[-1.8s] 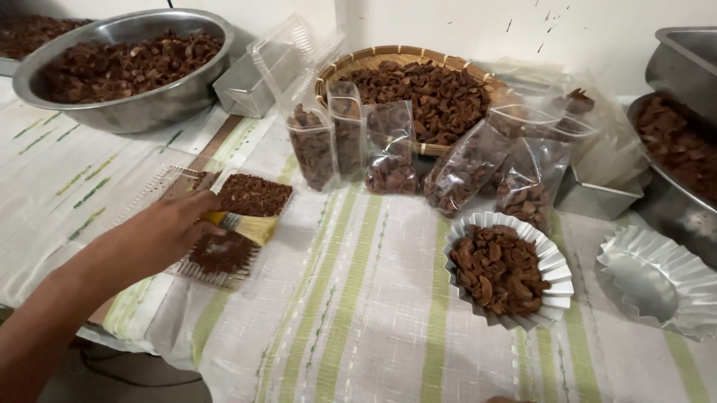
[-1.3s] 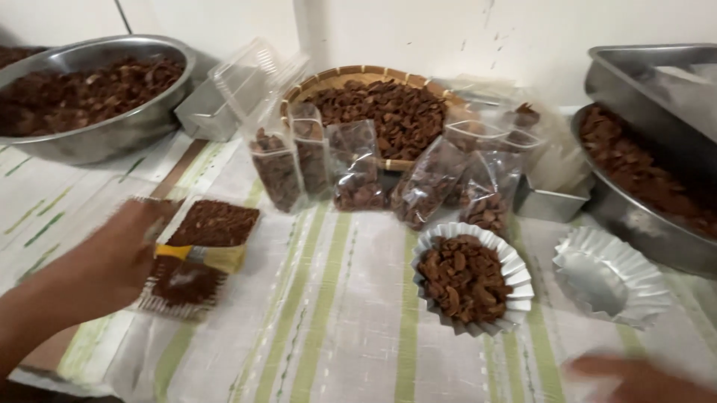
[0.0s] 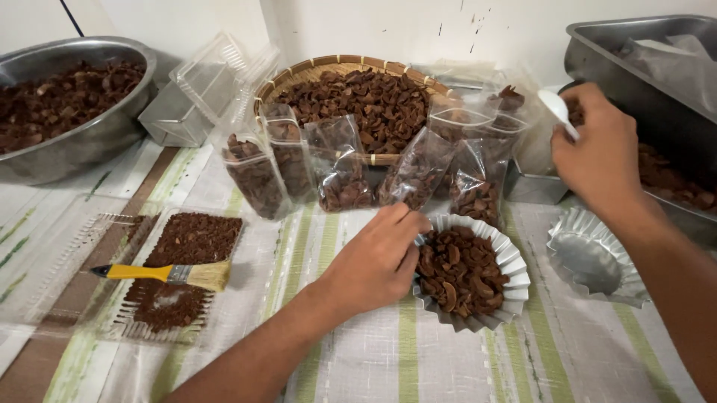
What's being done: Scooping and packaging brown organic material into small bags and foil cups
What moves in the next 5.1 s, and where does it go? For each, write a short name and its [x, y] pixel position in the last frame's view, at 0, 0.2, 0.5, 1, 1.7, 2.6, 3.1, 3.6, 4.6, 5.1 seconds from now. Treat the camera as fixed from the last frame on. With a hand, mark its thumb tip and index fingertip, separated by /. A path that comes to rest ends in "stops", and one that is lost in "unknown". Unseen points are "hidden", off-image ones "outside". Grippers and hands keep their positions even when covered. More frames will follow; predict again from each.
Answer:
white plastic spoon: [562, 116] [559, 109] [561, 109] [571, 105] [579, 104] [587, 84] [650, 64] [467, 288] [491, 284] [524, 258]
clear zip pouch: hidden hidden hidden hidden hidden [559, 102] [602, 61] [377, 214] [368, 186] [408, 217]
left hand: [411, 244]/[427, 236] [406, 243]/[423, 235] [406, 243]/[423, 234] [405, 243]/[423, 232] [405, 239]/[423, 231] [406, 244]/[426, 232] [411, 254]/[435, 228] [400, 229]/[385, 183] [413, 221]/[349, 154] [431, 235]/[406, 221]
right hand: [558, 130]/[557, 111] [542, 122]/[550, 136] [538, 135]/[562, 144] [552, 131]/[561, 142] [570, 122]/[562, 116] [567, 102]/[565, 104] [639, 53]/[642, 61] [450, 237]/[447, 236] [466, 250]/[468, 238] [491, 243]/[467, 222]

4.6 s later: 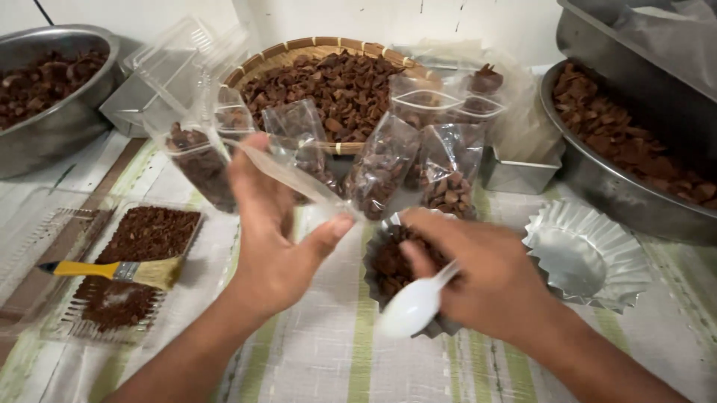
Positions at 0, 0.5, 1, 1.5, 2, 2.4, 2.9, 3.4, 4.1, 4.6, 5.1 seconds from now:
white plastic spoon: [435, 285] [463, 259] [441, 266] [462, 226] [540, 169] [524, 176] [534, 175] [513, 281] [431, 292] [544, 188] [556, 183]
clear zip pouch: [294, 177] [344, 211] [351, 220] [386, 231] [410, 166] [402, 178] [416, 181] [353, 162] [355, 192] [421, 208] [429, 215]
left hand: [343, 216]/[275, 141] [375, 231]/[346, 215] [382, 245]/[364, 216] [400, 274]/[375, 223] [328, 209]/[365, 214] [319, 205]/[343, 216] [349, 219]/[355, 214] [348, 233]/[337, 201] [399, 295]/[393, 264] [369, 260]/[341, 161] [351, 232]/[364, 241]
right hand: [410, 247]/[412, 234] [428, 241]/[405, 217] [421, 243]/[402, 223] [423, 236]/[409, 230] [488, 177]/[491, 169] [479, 184]/[483, 178] [484, 185]/[488, 176] [446, 248]/[435, 232] [400, 262]/[383, 253] [489, 211]/[480, 203] [496, 206]/[489, 205]

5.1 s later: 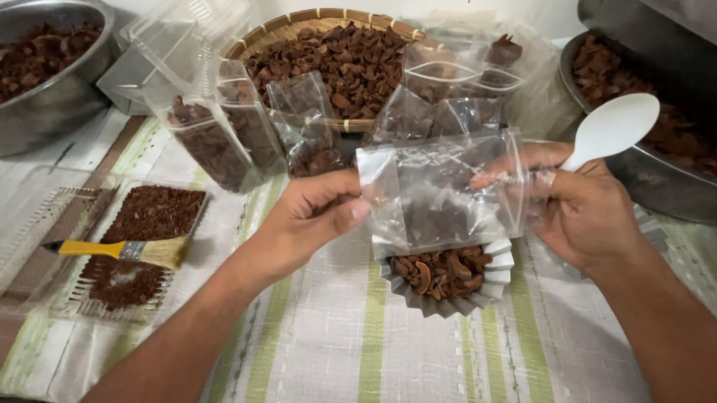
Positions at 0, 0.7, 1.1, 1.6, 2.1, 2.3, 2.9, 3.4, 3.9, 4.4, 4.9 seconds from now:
white plastic spoon: [579, 158] [582, 165] [552, 189] [557, 178] [538, 183] [550, 178] [569, 168] [569, 170] [554, 185] [557, 190] [553, 198]
clear zip pouch: [444, 193] [442, 195] [434, 206] [431, 192] [431, 198] [424, 194] [443, 180] [447, 179] [432, 194] stops
left hand: [364, 209]/[376, 219] [352, 200]/[379, 211] [399, 259]/[383, 177] [394, 229]/[373, 170] [395, 240]/[388, 170] [388, 246]/[379, 145] [338, 190]/[347, 186] [348, 193]/[352, 176] [349, 193]/[349, 177] [358, 200]/[380, 200] [361, 215]/[351, 224]
right hand: [513, 183]/[506, 182] [502, 186]/[481, 172] [483, 205]/[445, 200] [482, 195]/[473, 173] [465, 200]/[439, 189] [477, 194]/[458, 182] [491, 187]/[477, 172] [489, 188]/[473, 173] [481, 203]/[460, 190] [479, 193]/[451, 184] [485, 206]/[468, 190]

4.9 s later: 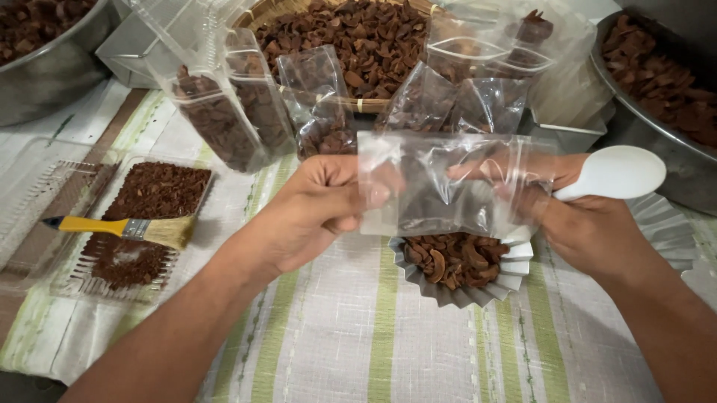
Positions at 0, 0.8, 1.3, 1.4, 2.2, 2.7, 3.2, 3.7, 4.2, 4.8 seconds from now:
white plastic spoon: [583, 187] [603, 174] [583, 186] [586, 183] [577, 207] [583, 197] [590, 183] [583, 173] [565, 178] [567, 176]
clear zip pouch: [454, 185] [467, 172] [456, 180] [455, 179] [456, 182] [446, 186] [455, 179] [452, 173] [448, 190] [446, 188]
left hand: [381, 199]/[369, 208] [381, 173]/[385, 173] [388, 192]/[388, 199] [386, 187]/[382, 202] [383, 194]/[404, 170] [348, 173]/[369, 141] [368, 180]/[389, 154] [356, 169]/[370, 141] [406, 238]/[388, 124] [405, 230]/[394, 140]
right hand: [508, 194]/[489, 176] [502, 192]/[480, 152] [502, 187]/[484, 161] [502, 187]/[479, 157] [517, 194]/[459, 178] [486, 207]/[465, 201] [493, 203]/[466, 176] [504, 199]/[507, 178] [490, 189]/[457, 193] [485, 193]/[461, 187]

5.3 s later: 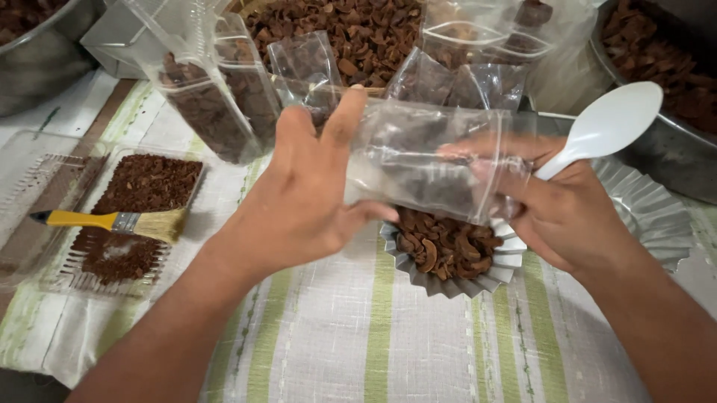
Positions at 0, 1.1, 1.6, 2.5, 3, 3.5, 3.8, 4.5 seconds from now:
white plastic spoon: [568, 156] [498, 181] [541, 174] [530, 183] [534, 184] [521, 204] [520, 199] [529, 191]
clear zip pouch: [437, 160] [372, 194] [364, 197] [367, 197] [363, 195] [363, 195] [363, 195] [368, 197]
left hand: [400, 213]/[373, 107] [393, 240]/[377, 163] [384, 241]/[374, 156] [381, 239]/[372, 164] [380, 239]/[369, 158] [379, 238]/[370, 157] [386, 240]/[373, 165] [385, 239]/[373, 164]
right hand: [476, 174]/[456, 154] [507, 197]/[486, 185] [551, 172]/[543, 165] [538, 174]/[522, 189] [536, 170]/[544, 173] [526, 190]/[522, 199] [520, 191]/[520, 195] [536, 175]/[540, 187]

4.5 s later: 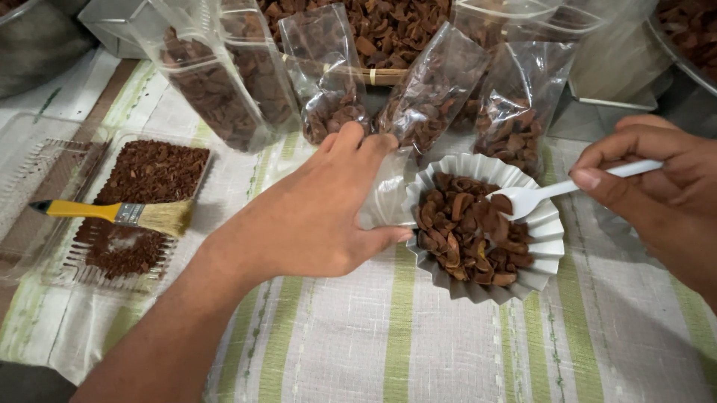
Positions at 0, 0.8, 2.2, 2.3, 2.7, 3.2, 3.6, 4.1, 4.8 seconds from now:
white plastic spoon: [569, 186] [549, 188] [543, 194] [538, 201] [531, 194] [529, 194] [523, 194] [530, 184] [534, 152]
clear zip pouch: [391, 190] [392, 193] [388, 186] [387, 184] [387, 188] [387, 187] [390, 187] [397, 188] [395, 176]
left hand: [410, 238]/[396, 153] [417, 244]/[399, 160] [413, 236]/[396, 154] [414, 235]/[391, 160] [418, 237]/[396, 153] [418, 239]/[399, 151] [419, 238]/[399, 151] [430, 240]/[403, 152] [416, 221]/[400, 154]
right hand: [580, 168]/[582, 182] [569, 176]/[553, 179] [560, 189]/[550, 191] [549, 206]/[539, 198] [536, 204]/[530, 192] [533, 204]/[523, 190] [526, 200]/[518, 192] [541, 186]/[534, 178] [554, 166]/[550, 143]

